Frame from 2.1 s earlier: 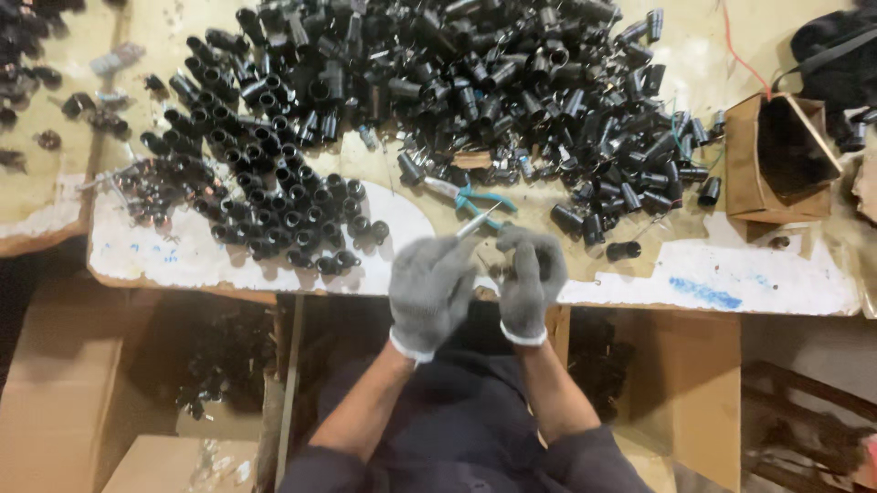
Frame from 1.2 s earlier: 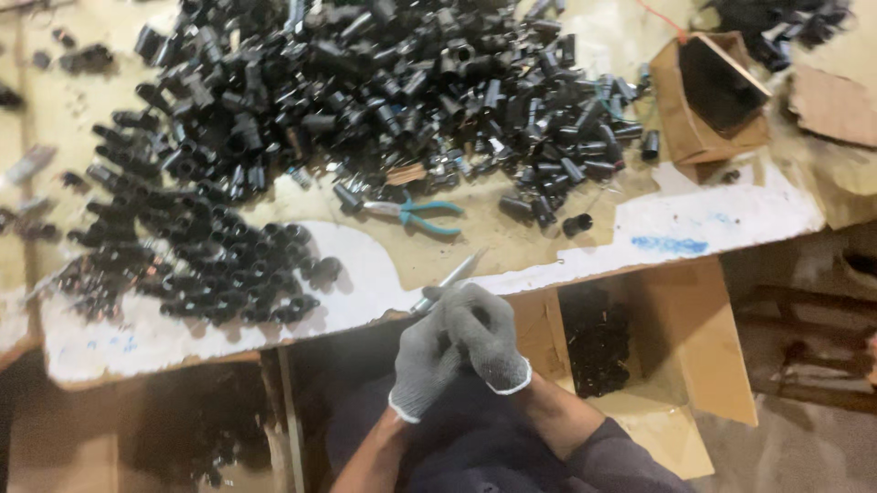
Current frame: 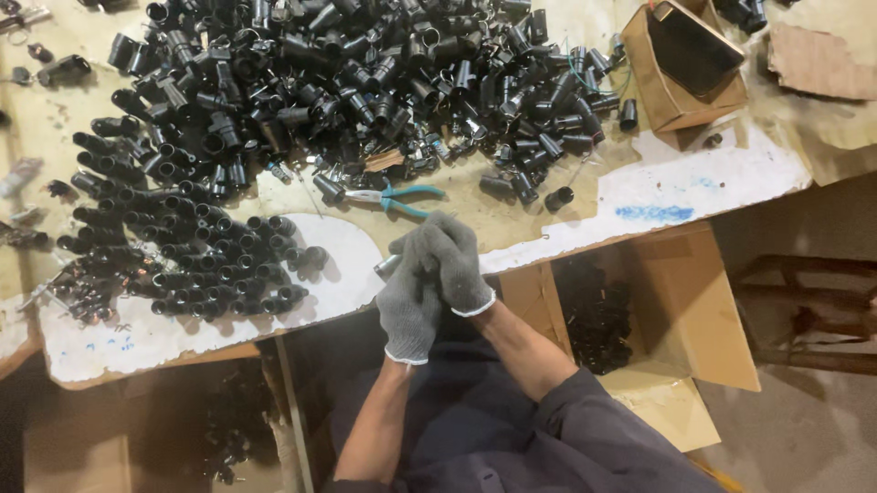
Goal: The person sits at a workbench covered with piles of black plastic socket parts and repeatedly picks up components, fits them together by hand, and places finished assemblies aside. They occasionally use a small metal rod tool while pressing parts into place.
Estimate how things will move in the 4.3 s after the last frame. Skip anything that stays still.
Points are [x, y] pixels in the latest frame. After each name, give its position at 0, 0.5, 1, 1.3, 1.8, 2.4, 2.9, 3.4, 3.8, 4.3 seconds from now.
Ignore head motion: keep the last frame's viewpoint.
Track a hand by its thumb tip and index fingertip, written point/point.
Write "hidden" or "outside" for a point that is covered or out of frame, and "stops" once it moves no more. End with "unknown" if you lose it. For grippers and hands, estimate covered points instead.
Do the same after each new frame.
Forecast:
black plastic socket housing: hidden hidden hidden hidden hidden [458, 264] [444, 284] [430, 305] [419, 321] hidden
left hand: [433, 270]/[424, 244] [457, 287]/[451, 279] [412, 292]/[419, 287] [405, 288]/[401, 277] [435, 320]/[436, 317] [445, 296]/[434, 291] [447, 297]/[449, 290] [429, 329]/[434, 306] [416, 310]/[412, 287] [416, 295]/[407, 269]
right hand: [427, 224]/[429, 251] [503, 214]/[500, 252] [439, 316]/[430, 314] [436, 318]/[440, 321] [447, 296]/[448, 302] [470, 211]/[462, 219] [454, 233]/[447, 255] [436, 321]/[424, 317] [409, 349]/[402, 338] [441, 310]/[416, 307]

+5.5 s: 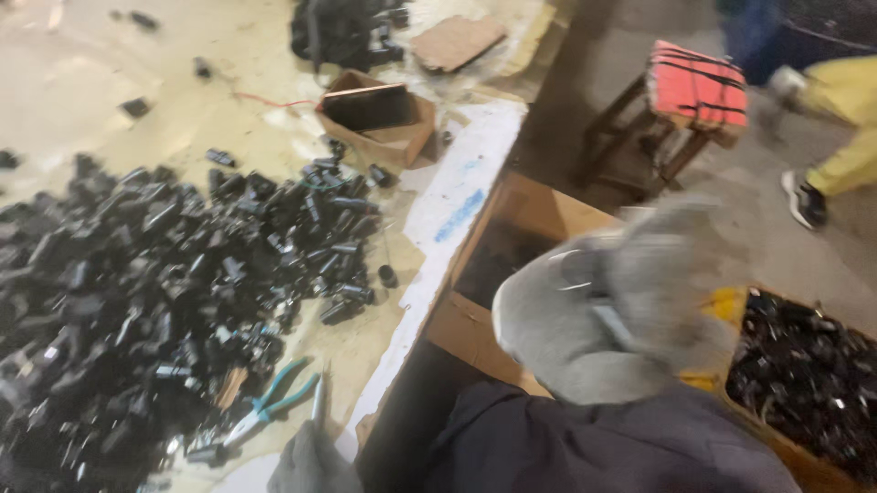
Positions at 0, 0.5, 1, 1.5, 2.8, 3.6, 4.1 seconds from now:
pointed metal rod tool: [319, 408] [315, 405] [310, 401] [279, 455] [336, 421] hidden hidden
black plastic socket housing: hidden outside [347, 382] hidden [349, 386] hidden hidden
left hand: [317, 426]/[311, 414] [316, 429]/[277, 432] [307, 430]/[307, 432] [285, 473]/[267, 474] [360, 449]/[337, 445] [345, 442]/[338, 445] [328, 431]/[326, 433]
right hand: [526, 302]/[517, 294] outside [322, 405]/[332, 394] [292, 395]/[311, 383] [308, 386]/[327, 391] [310, 393]/[334, 395] [330, 409]/[325, 396]

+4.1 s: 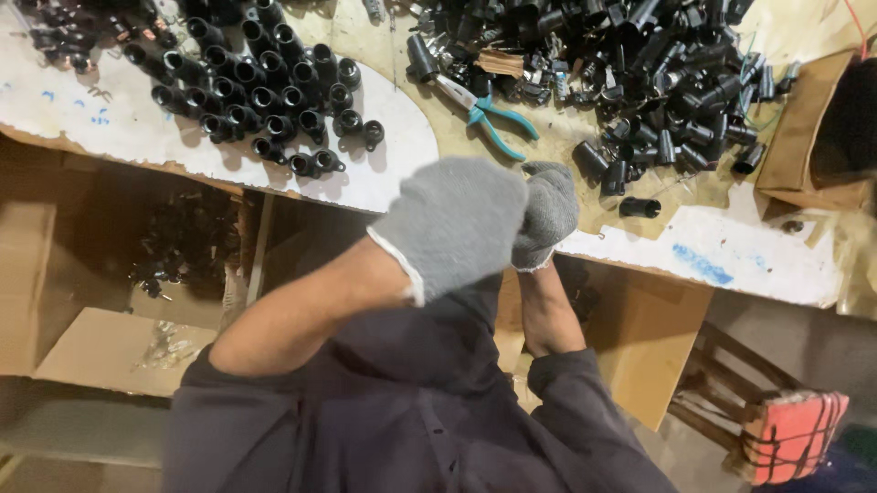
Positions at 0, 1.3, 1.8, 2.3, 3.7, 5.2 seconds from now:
pointed metal rod tool: hidden [507, 219] [518, 224] [520, 226] hidden [528, 233]
black plastic socket housing: hidden [540, 206] [536, 214] [536, 218] [520, 192] [544, 222]
left hand: [507, 225]/[496, 218] [487, 246]/[492, 222] [493, 262]/[496, 232] [493, 272]/[497, 227] [521, 238]/[507, 232] [499, 275]/[507, 226]
right hand: [495, 198]/[515, 193] [514, 163]/[530, 185] [514, 164]/[527, 192] [511, 167]/[523, 192] [505, 158]/[514, 187] [503, 175]/[517, 199]

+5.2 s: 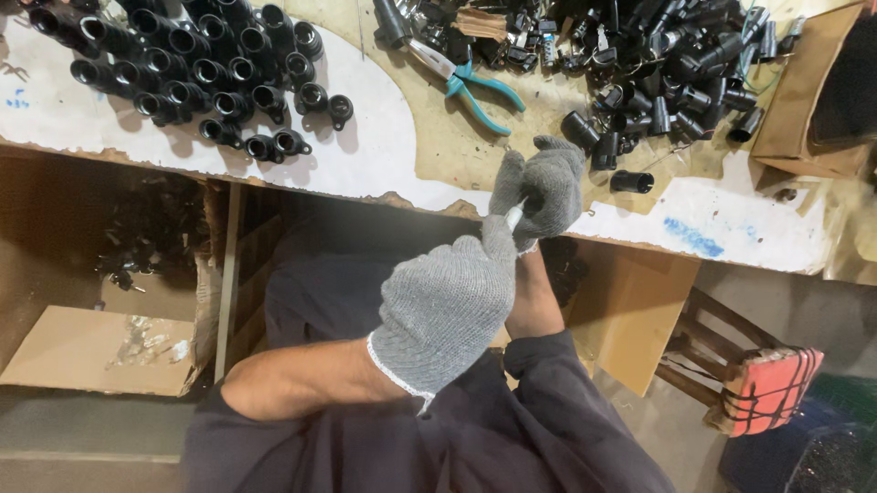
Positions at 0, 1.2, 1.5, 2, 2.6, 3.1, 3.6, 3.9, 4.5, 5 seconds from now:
pointed metal rod tool: [514, 216] hidden hidden hidden [457, 131] [426, 124] stops
black plastic socket housing: [530, 203] [518, 187] [515, 183] [486, 168] [637, 200] [509, 204] [491, 162] [496, 125] stops
small metal lock cylinder: hidden hidden hidden hidden [532, 130] [532, 130] [532, 130] [532, 130] [573, 150] [462, 155]
left hand: [483, 262]/[491, 209] [497, 204]/[478, 198] [501, 238]/[493, 221] [485, 216]/[477, 207] [436, 154]/[446, 126] [487, 206]/[490, 175] [485, 179]/[489, 143] [485, 154]/[482, 115] [488, 172]/[483, 133] [453, 172]/[452, 156]
right hand: [486, 151]/[501, 177] [473, 155]/[491, 180] [476, 153]/[494, 178] [459, 143]/[474, 167] [639, 151]/[624, 159] [523, 194]/[526, 186] [501, 174]/[504, 135] [540, 150]/[554, 124] [556, 157]/[563, 145] [492, 182]/[492, 167]

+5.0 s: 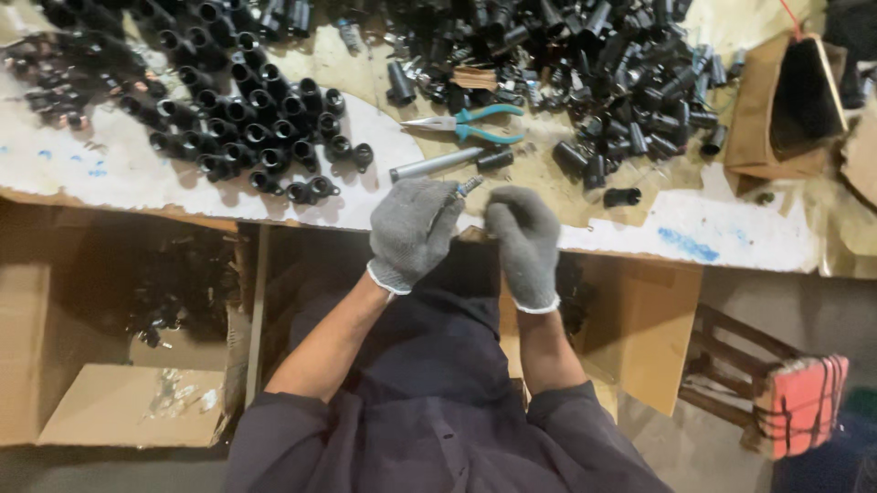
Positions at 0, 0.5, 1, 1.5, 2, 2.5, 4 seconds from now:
black plastic socket housing: [340, 147] [340, 147] [344, 145] [474, 221] [474, 222] [475, 223] hidden
small metal lock cylinder: [469, 186] [389, 257] [347, 264] [413, 245] [459, 225] [459, 225] hidden
left hand: [461, 202]/[459, 188] [391, 262]/[375, 253] [353, 270]/[334, 263] [392, 249]/[394, 246] [445, 223]/[431, 233] [444, 223]/[434, 230] [464, 235]/[459, 225]
right hand: [495, 210]/[494, 197] [390, 171]/[389, 139] [335, 156]/[346, 139] [510, 201]/[474, 200] [485, 214]/[465, 202] [496, 208]/[470, 191] [481, 188]/[473, 209]

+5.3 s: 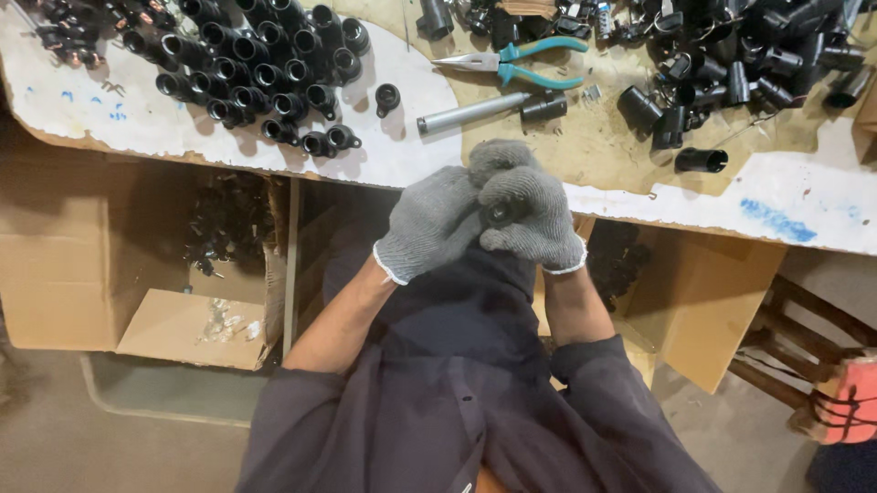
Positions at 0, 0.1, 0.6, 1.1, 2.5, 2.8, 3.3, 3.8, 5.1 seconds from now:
pointed metal rod tool: [473, 112] [473, 112] [473, 112] [489, 122] [549, 199] [547, 206] [555, 201] hidden [540, 204]
black plastic socket housing: [500, 211] [504, 209] [548, 183] [568, 165] [566, 182] [562, 188] [565, 186] hidden [578, 177]
left hand: [487, 216]/[487, 191] [487, 224]/[494, 192] [512, 217]/[491, 177] [464, 155]/[464, 130] [523, 240]/[540, 189] [530, 241]/[534, 211] [554, 247]/[553, 227] [533, 198]/[535, 192] [514, 246]/[525, 214]
right hand: [480, 245]/[484, 195] [491, 243]/[486, 199] [562, 182]/[555, 162] [535, 138]/[557, 150] [536, 144]/[555, 168] [539, 142]/[548, 165] [526, 158]/[545, 167] [518, 168]/[540, 165] [543, 132]/[562, 158]

